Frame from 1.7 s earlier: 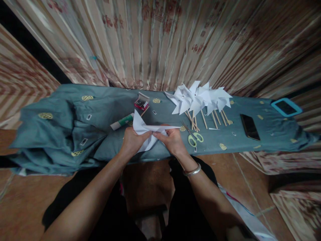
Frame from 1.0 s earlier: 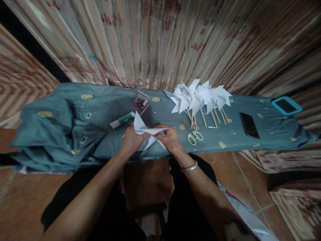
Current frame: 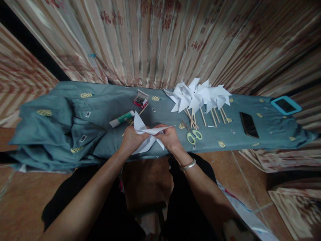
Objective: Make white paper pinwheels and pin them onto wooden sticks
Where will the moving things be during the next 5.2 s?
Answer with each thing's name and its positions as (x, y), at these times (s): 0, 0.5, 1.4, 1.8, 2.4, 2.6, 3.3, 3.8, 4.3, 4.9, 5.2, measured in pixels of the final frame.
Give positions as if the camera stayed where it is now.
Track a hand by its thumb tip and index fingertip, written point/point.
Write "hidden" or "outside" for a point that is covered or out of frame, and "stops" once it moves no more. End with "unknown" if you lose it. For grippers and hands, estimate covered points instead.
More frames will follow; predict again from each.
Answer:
white paper pinwheel: (150, 135) (150, 135) (152, 135) (165, 134) (179, 141) (184, 143) (189, 139) (188, 139) (185, 138) (183, 140) (185, 141)
wooden stick: (141, 112) (141, 112) (141, 112) (139, 114) (161, 126) (167, 128) (180, 127) (181, 129) (185, 129) (180, 130) (182, 131)
left hand: (150, 133)/(150, 131) (150, 133)/(148, 129) (155, 133)/(151, 131) (141, 116)/(145, 110) (159, 128)/(162, 125) (166, 132)/(169, 130) (171, 138)/(169, 138) (170, 139)/(166, 142) (172, 142)/(167, 149) (167, 145)/(165, 147) (174, 146)/(171, 150)
right hand: (151, 133)/(152, 131) (151, 133)/(152, 130) (155, 134)/(157, 130) (172, 133)/(172, 130) (190, 142)/(187, 137) (191, 140)/(191, 136) (196, 135)/(195, 131) (196, 135)/(194, 132) (194, 135)/(193, 130) (193, 136)/(192, 134) (194, 137)/(194, 135)

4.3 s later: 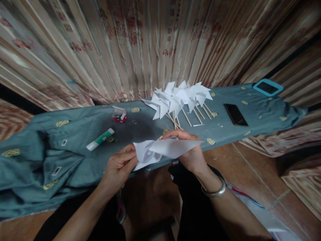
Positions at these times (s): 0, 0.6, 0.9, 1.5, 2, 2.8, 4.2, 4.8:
white paper pinwheel: (156, 150) (153, 153) (154, 155) (153, 142) (146, 145) (134, 154) (138, 155) (137, 156)
wooden stick: (159, 139) (156, 141) (156, 142) (140, 162) (127, 180) (128, 194) (137, 192) (135, 192)
left hand: (145, 157)/(144, 165) (141, 161)/(144, 162) (146, 161)/(147, 165) (145, 160)/(147, 160) (141, 168)/(142, 163) (136, 180)/(134, 176) (140, 174)/(139, 175) (141, 174)/(142, 173)
right hand: (166, 144)/(163, 140) (164, 147)/(161, 145) (164, 147)/(161, 147) (154, 140)/(155, 139) (148, 146)/(147, 141) (132, 155)/(139, 150) (140, 154)/(144, 145) (140, 155)/(145, 148)

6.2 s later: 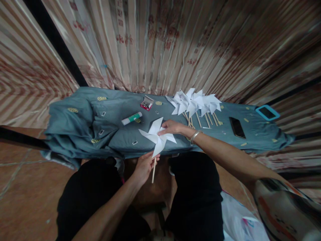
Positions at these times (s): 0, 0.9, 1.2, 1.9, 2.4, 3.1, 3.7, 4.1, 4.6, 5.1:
white paper pinwheel: (157, 135) (157, 128) (154, 117) (165, 109) (167, 106) (170, 112) (166, 109) stops
wooden stick: (155, 161) (154, 155) (154, 145) (163, 133) (164, 130) (165, 137) (163, 132) (163, 130) (164, 131) (164, 133)
left hand: (159, 155)/(159, 152) (158, 148)/(157, 145) (156, 138)/(156, 136) (167, 127)/(164, 127) (167, 128)/(165, 128) (169, 136)/(165, 134) (167, 133)/(162, 131) stops
right hand: (157, 136)/(166, 134) (171, 115)/(172, 118) (180, 125)/(179, 125) (160, 144)/(162, 146) (161, 139)/(162, 142) (188, 115)/(188, 113) (179, 120)/(179, 118) (173, 123)/(174, 122) (170, 125)/(171, 125) (168, 126)/(169, 128)

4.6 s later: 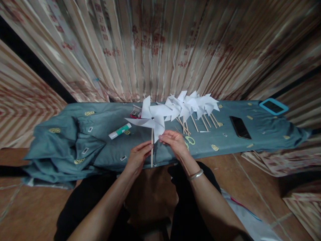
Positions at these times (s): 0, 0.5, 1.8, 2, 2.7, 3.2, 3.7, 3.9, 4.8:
right hand: (157, 138)/(161, 135) (154, 139)/(158, 139) (170, 129)/(172, 127) (167, 131)/(169, 129) (157, 139)/(162, 135) (153, 140)/(159, 140) (160, 134)/(162, 135) (178, 125)/(179, 125) (168, 131)/(171, 128)

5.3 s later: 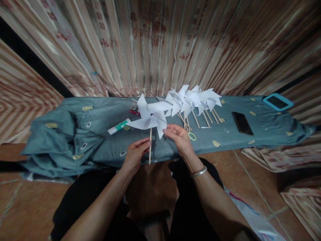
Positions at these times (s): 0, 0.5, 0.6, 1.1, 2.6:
right hand: (162, 131)/(165, 127) (157, 134)/(161, 129) (156, 133)/(160, 130) (156, 133)/(158, 130) (154, 134)/(157, 131)

